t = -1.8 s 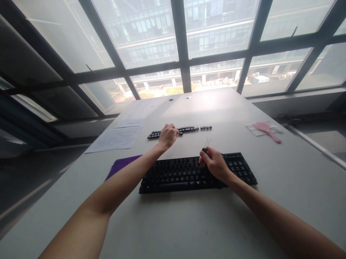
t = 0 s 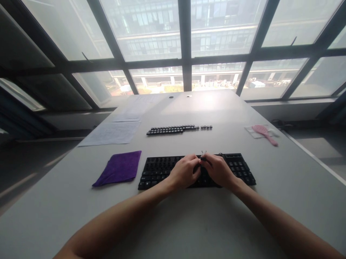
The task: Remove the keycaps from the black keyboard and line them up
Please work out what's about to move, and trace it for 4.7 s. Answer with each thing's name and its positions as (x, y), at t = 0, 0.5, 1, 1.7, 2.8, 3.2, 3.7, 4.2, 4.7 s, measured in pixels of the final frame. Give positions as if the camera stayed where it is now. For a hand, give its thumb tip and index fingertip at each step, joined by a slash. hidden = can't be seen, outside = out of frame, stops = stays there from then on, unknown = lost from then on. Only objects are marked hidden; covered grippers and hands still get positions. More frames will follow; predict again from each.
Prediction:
wire keycap puller: (203, 158) (210, 154) (210, 154) (210, 151) (208, 153) (209, 152) (209, 152) (209, 151) (217, 147)
black keycap: hidden hidden (203, 162) (206, 161) (189, 141) (185, 132) stops
left hand: (200, 168)/(202, 167) (203, 166)/(204, 165) (203, 164)/(204, 163) (203, 166)/(207, 162) (190, 143)/(189, 139) (185, 134)/(186, 133) (184, 131)/(187, 131) (185, 131)/(186, 130) (196, 148)/(196, 151)
right hand: (202, 160)/(204, 165) (207, 157)/(207, 160) (207, 157)/(207, 159) (207, 153)/(209, 158) (204, 155)/(207, 159) (205, 154)/(207, 159) (205, 154)/(207, 159) (205, 154)/(208, 160) (213, 148)/(214, 154)

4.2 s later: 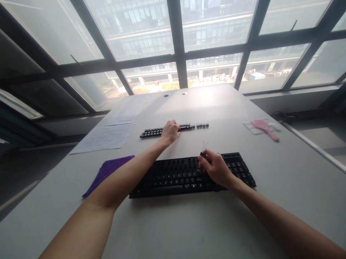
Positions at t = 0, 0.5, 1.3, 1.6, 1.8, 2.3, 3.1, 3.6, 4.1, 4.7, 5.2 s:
wire keycap puller: (203, 154) (211, 149) (218, 146) (218, 146) (218, 146) (220, 145) (220, 145) (218, 145) (217, 145) (227, 141) (222, 145)
black keycap: hidden hidden hidden hidden hidden (206, 167) (190, 138) (184, 130) (182, 128) (184, 131) (184, 131)
left hand: (179, 132)/(180, 131) (189, 150)/(190, 154) (208, 171)/(208, 168) (207, 169)/(207, 169) (206, 169)/(206, 168) (205, 168)/(206, 168) (192, 139)/(190, 138) (186, 132)/(186, 131) (185, 130)/(184, 129) (201, 141)/(201, 144) (203, 164)/(208, 164)
right hand: (199, 158)/(202, 163) (207, 150)/(208, 156) (213, 146)/(215, 154) (213, 146)/(215, 155) (213, 146)/(214, 154) (215, 144)/(215, 153) (214, 144)/(215, 152) (213, 144)/(214, 152) (212, 145)/(214, 153) (223, 140)/(222, 147) (217, 146)/(218, 153)

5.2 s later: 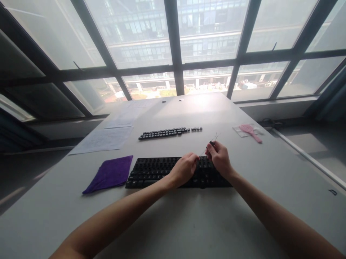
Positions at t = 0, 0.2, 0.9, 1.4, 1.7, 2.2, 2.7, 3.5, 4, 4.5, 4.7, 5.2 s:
wire keycap puller: (211, 144) (206, 149) (201, 154) (201, 160) (204, 158) (208, 155) (208, 152) stops
black keycap: hidden hidden hidden hidden hidden hidden (202, 160) (181, 130) stops
left hand: (195, 161)/(200, 162) (195, 158)/(200, 160) (195, 160)/(198, 163) (194, 162)/(198, 165) (201, 169)/(201, 168) (201, 167)/(203, 164) (201, 165)/(205, 165) (183, 132)/(184, 131) (183, 133)/(183, 132) (183, 134)/(183, 131) (184, 132)/(183, 129) (200, 159)/(205, 162)
right hand: (207, 145)/(208, 151) (203, 151)/(205, 156) (199, 157)/(203, 163) (199, 162)/(200, 166) (201, 161)/(201, 164) (204, 158)/(203, 160) (205, 154)/(206, 158) stops

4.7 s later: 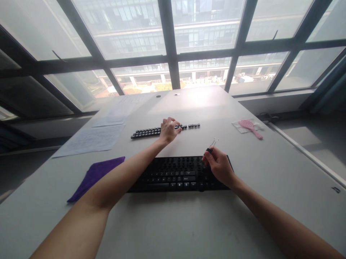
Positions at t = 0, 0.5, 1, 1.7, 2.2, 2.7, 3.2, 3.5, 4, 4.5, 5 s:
wire keycap puller: (209, 150) (209, 152) (204, 159) (206, 158) (207, 158) (210, 151) (211, 148) stops
black keycap: hidden hidden hidden hidden hidden (204, 164) (206, 160) (189, 135) (183, 127) (181, 128) (181, 129)
left hand: (180, 129)/(180, 126) (198, 160)/(204, 163) (197, 163)/(199, 168) (205, 170)/(204, 169) (204, 169)/(205, 168) (205, 168)/(205, 162) (204, 168)/(208, 164) (189, 138)/(189, 136) (184, 130)/(184, 129) (183, 130)/(183, 128) (194, 138)/(195, 136)
right hand: (205, 153)/(207, 159) (206, 155)/(208, 158) (202, 161)/(205, 166) (204, 162)/(205, 166) (205, 160)/(205, 164) (207, 155)/(208, 158) (208, 152)/(210, 156) stops

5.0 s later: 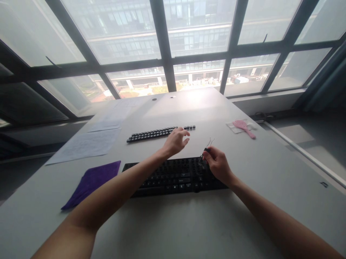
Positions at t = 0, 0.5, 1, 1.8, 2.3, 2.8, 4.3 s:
wire keycap puller: (207, 150) (207, 153) (205, 160) (211, 156) (213, 154) (218, 151) (218, 152)
black keycap: hidden hidden hidden hidden (206, 163) (207, 163) (180, 130)
left hand: (188, 139)/(190, 137) (198, 161)/(202, 163) (197, 167)/(202, 167) (206, 168)/(207, 165) (207, 169)/(209, 165) (206, 165)/(206, 162) (183, 131)/(183, 129)
right hand: (203, 152)/(205, 158) (205, 156)/(208, 162) (204, 163)/(207, 169) (208, 158)/(209, 162) (209, 156)/(211, 161) (214, 151)/(215, 158) (215, 152)/(216, 160)

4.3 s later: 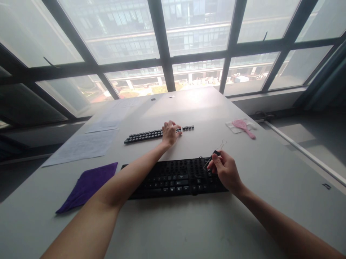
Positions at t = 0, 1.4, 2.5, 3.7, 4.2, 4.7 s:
wire keycap puller: (216, 153) (208, 159) (217, 156) (216, 155) (214, 157) (219, 153)
black keycap: hidden hidden (209, 167) (185, 130) stops
left hand: (181, 132)/(181, 129) (201, 164)/(206, 169) (211, 169)/(212, 166) (185, 133)/(185, 133) (185, 133)/(185, 132) (184, 130)/(184, 129)
right hand: (213, 154)/(214, 162) (207, 162)/(212, 169) (214, 158)/(215, 162) (214, 157)/(215, 162) (211, 161)/(213, 166) (216, 156)/(216, 161)

